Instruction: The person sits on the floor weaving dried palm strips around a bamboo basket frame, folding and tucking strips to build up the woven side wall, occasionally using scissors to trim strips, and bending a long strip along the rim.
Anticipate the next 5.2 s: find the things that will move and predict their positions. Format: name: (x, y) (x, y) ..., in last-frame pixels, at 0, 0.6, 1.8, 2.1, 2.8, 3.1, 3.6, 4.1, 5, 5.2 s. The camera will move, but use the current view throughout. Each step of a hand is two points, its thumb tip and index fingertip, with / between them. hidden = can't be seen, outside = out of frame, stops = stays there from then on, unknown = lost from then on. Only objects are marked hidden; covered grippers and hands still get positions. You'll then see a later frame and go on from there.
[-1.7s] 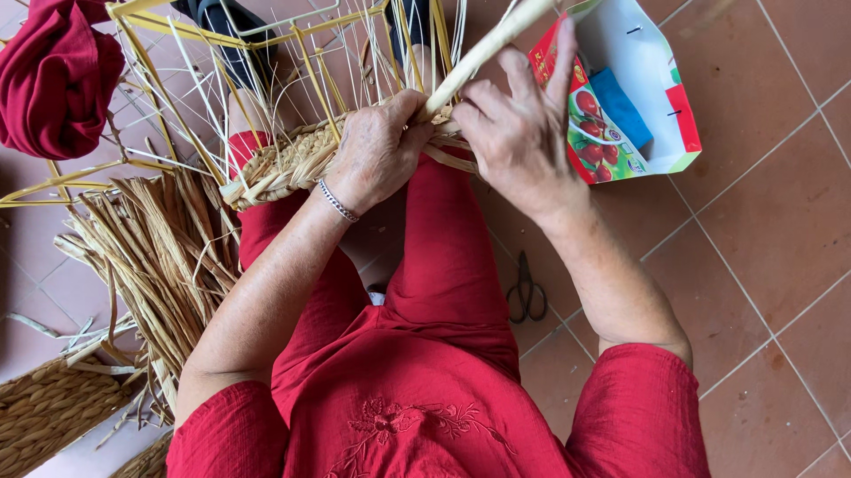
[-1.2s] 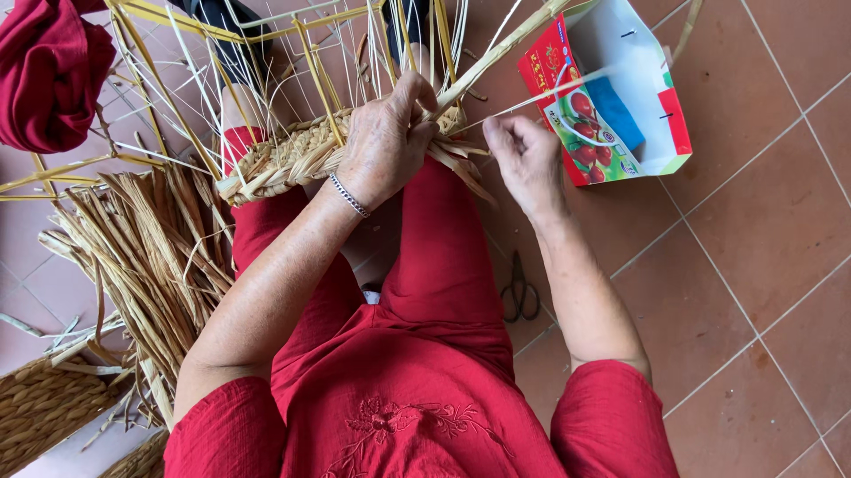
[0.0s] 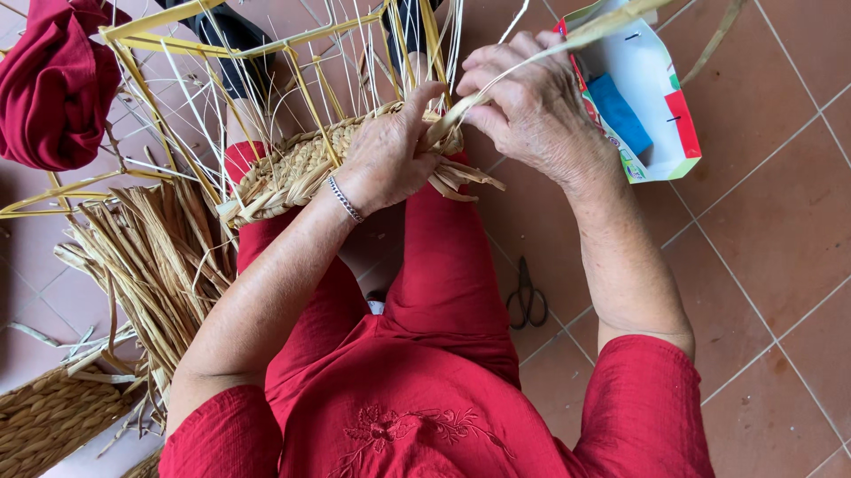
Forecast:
long dried palm strip: (585, 33) (643, 65) (533, 105) (531, 104) (536, 41) (539, 92) (581, 99) (545, 172) (546, 128) (555, 134)
left hand: (427, 149)/(434, 90) (428, 148)/(423, 117) (409, 190)/(398, 94) (416, 176)/(399, 109) (432, 170)/(401, 109) (428, 168)/(415, 98) (411, 161)/(399, 154) (416, 126)/(400, 126) (397, 105)/(376, 103) (393, 131)/(372, 120)
right hand: (466, 108)/(474, 99) (466, 108)/(475, 96) (452, 128)/(450, 112) (446, 114)/(447, 100) (438, 130)/(439, 124) (444, 141)/(457, 163) (426, 141)/(457, 132) (450, 146)/(474, 158) (450, 128)/(445, 112) (452, 130)/(450, 116)

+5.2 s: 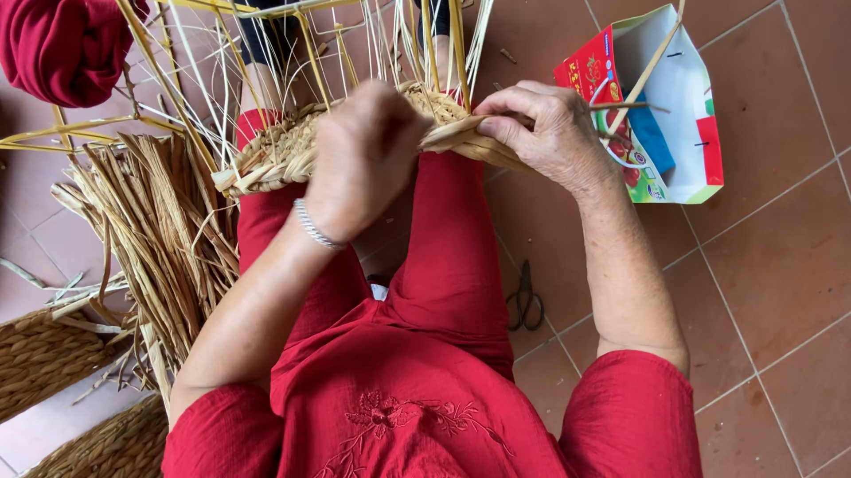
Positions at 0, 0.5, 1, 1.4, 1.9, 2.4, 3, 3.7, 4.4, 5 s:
woven basket on bamboo frame: (335, 113) (328, 112) (318, 109) (319, 110) (332, 113) (331, 124) (329, 116) (329, 121) (337, 120) (318, 110)
long dried palm strip: (605, 146) (529, 179) (529, 179) (529, 179) (529, 179) (529, 179) (529, 179) (679, 151) (525, 50) (436, 18)
left hand: (429, 118)/(409, 103) (449, 111)/(435, 89) (446, 92)/(431, 95) (446, 116)/(445, 95) (442, 141)/(440, 73) (447, 94)/(444, 70) (472, 131)/(473, 109) (453, 150)/(453, 108) (454, 161)/(452, 152) (414, 115)/(413, 70)
right hand: (486, 125)/(485, 110) (509, 83)/(522, 67) (459, 65)/(432, 57) (471, 70)/(461, 63) (523, 86)/(498, 102) (561, 93)/(540, 132) (501, 167)/(503, 158) (468, 147)/(464, 118) (464, 111)/(461, 99) (464, 87)/(449, 78)

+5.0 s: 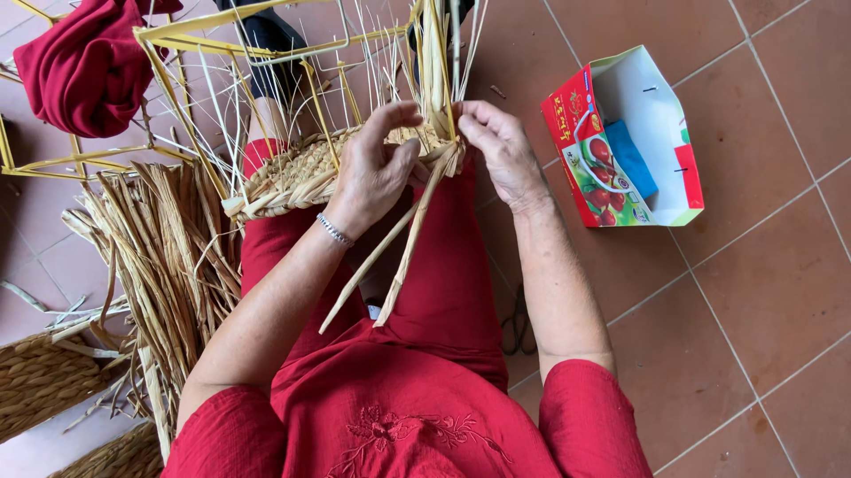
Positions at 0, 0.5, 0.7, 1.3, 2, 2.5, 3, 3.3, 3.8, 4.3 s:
woven basket on bamboo frame: (326, 139) (323, 144) (335, 146) (350, 159) (365, 177) (363, 169) (363, 172) (360, 170) stops
long dried palm strip: (433, 60) (420, 70) (409, 93) (322, 244) (276, 268) (449, 217) (379, 354) stops
left hand: (414, 144)/(413, 105) (424, 133)/(418, 84) (420, 175)/(424, 181) (205, 283)/(243, 286) (361, 253)/(366, 240) (463, 202)/(437, 196) (445, 240)/(449, 228) (427, 235)/(441, 199) (391, 237)/(391, 219) (378, 223)/(349, 229)
right hand: (460, 119)/(446, 112) (450, 119)/(443, 125) (450, 115)/(451, 123) (463, 155)/(463, 163) (485, 218)/(471, 194) (473, 202)/(476, 196) (469, 203)/(464, 196) (459, 208)/(454, 198) (460, 197)/(464, 197) (460, 192)/(468, 193)

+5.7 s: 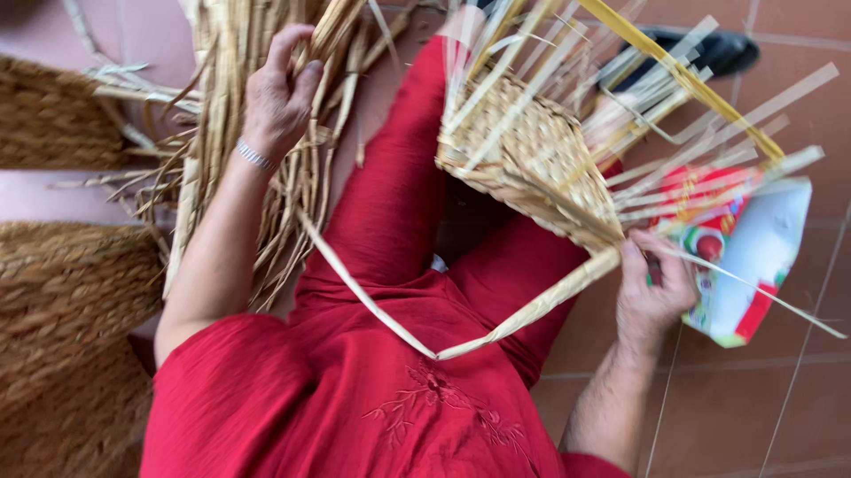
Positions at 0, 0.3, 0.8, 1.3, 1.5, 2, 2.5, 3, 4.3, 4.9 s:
woven basket on bamboo frame: (539, 139) (535, 160) (553, 174) (546, 168) (561, 178) (558, 175) (542, 169) (544, 168) (550, 170) (555, 171)
long dried palm strip: (485, 339) (485, 339) (485, 339) (485, 339) (502, 311) (494, 246) (564, 136) (551, 169) (520, 224) (452, 183)
dried palm strip: (326, 33) (554, 233) (578, 255) (556, 243) (595, 273) (595, 273) (595, 273) (448, 258) (468, 295) hidden
left hand: (324, 62)/(316, 33) (474, 217)/(510, 189) (570, 257)/(596, 245) (546, 265)/(590, 246) (543, 303)/(583, 256) (533, 248)/(553, 224) (532, 302)/(569, 288) (573, 222)/(573, 213) (499, 243)/(511, 222) (528, 250)/(563, 232)
right hand: (630, 243)/(641, 236) (612, 259)/(622, 261) (589, 273)/(606, 276) (596, 241)/(632, 238) (605, 250)/(668, 250) (581, 264)/(593, 247) (598, 244)/(605, 236) (595, 243)/(604, 235) (583, 226)/(606, 227) (568, 254)/(576, 232)

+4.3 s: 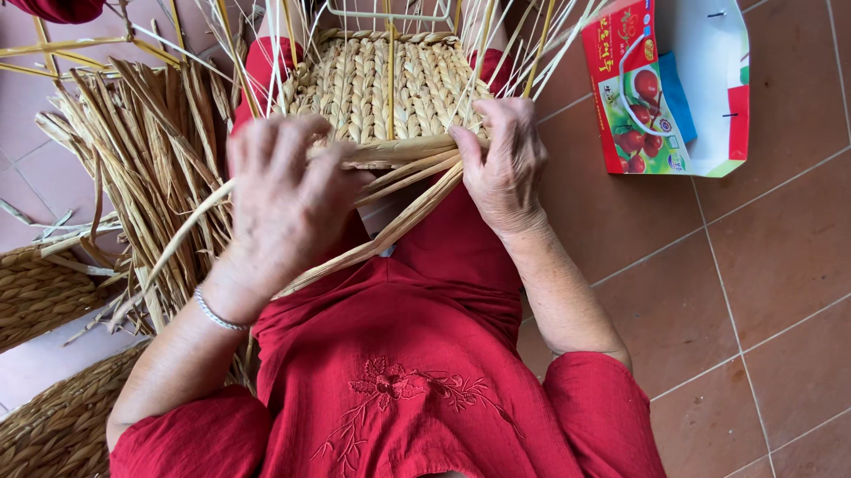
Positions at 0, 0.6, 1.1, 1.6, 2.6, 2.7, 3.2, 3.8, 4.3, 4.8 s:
long dried palm strip: (352, 157) (222, 155) (308, 61) (275, 150) (261, 243) (252, 245) (356, 219) (356, 219) (356, 219) (305, 209)
dried palm strip: (359, 252) hidden hidden hidden (252, 211) (257, 218) (289, 152) (294, 141) (312, 147) (318, 202)
left hand: (366, 187)/(354, 160) (384, 178)/(395, 140) (470, 128)/(438, 102) (393, 182)/(405, 167) (381, 177)/(368, 169) (380, 174)/(354, 173) (350, 150)/(298, 153) (361, 128)/(308, 130) (369, 140)/(328, 137) (392, 183)/(375, 180)
right hand: (459, 123)/(476, 110) (452, 160)/(439, 133) (459, 145)/(468, 135) (453, 127)/(445, 113) (434, 122)/(442, 124) (430, 120)/(441, 122) (514, 135)/(520, 117) (538, 103)/(559, 98) (459, 101)/(475, 74) (457, 126)/(442, 95)

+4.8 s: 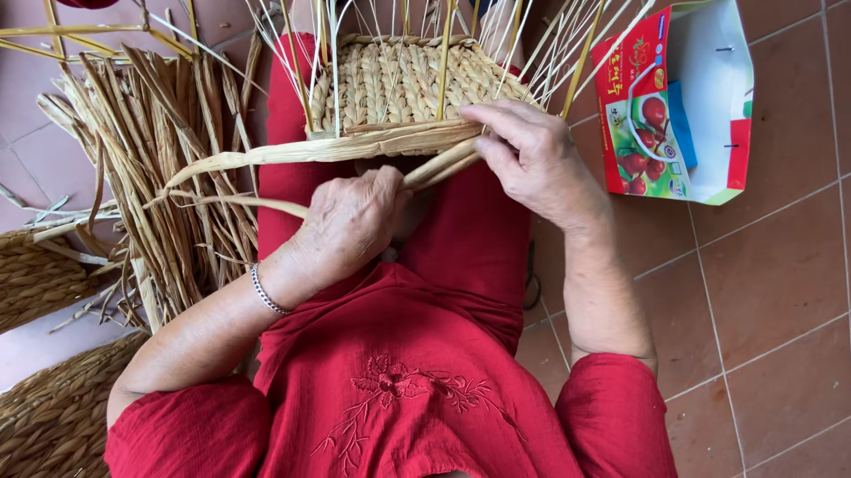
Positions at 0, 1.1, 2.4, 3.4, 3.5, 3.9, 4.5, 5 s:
long dried palm strip: (319, 212) (543, 49) (480, 42) (226, 191) (214, 185) (249, 102) (256, 133) (367, 214)
dried palm strip: (306, 150) (306, 150) (306, 150) (306, 150) (306, 150) (306, 150) (387, 168) (260, 173)
left hand: (406, 193)/(390, 188) (426, 91)/(434, 48) (373, 146)/(373, 162) (130, 189)/(169, 205) (98, 169)/(148, 183) (367, 190)/(349, 167) (408, 155)/(378, 144) (391, 151)/(356, 154)
right hand: (477, 142)/(465, 112) (445, 113)/(445, 112) (422, 107)/(436, 97) (459, 97)/(462, 85) (527, 72)/(513, 66) (601, 110)/(609, 110) (432, 93)/(456, 95) (438, 89)/(456, 75)

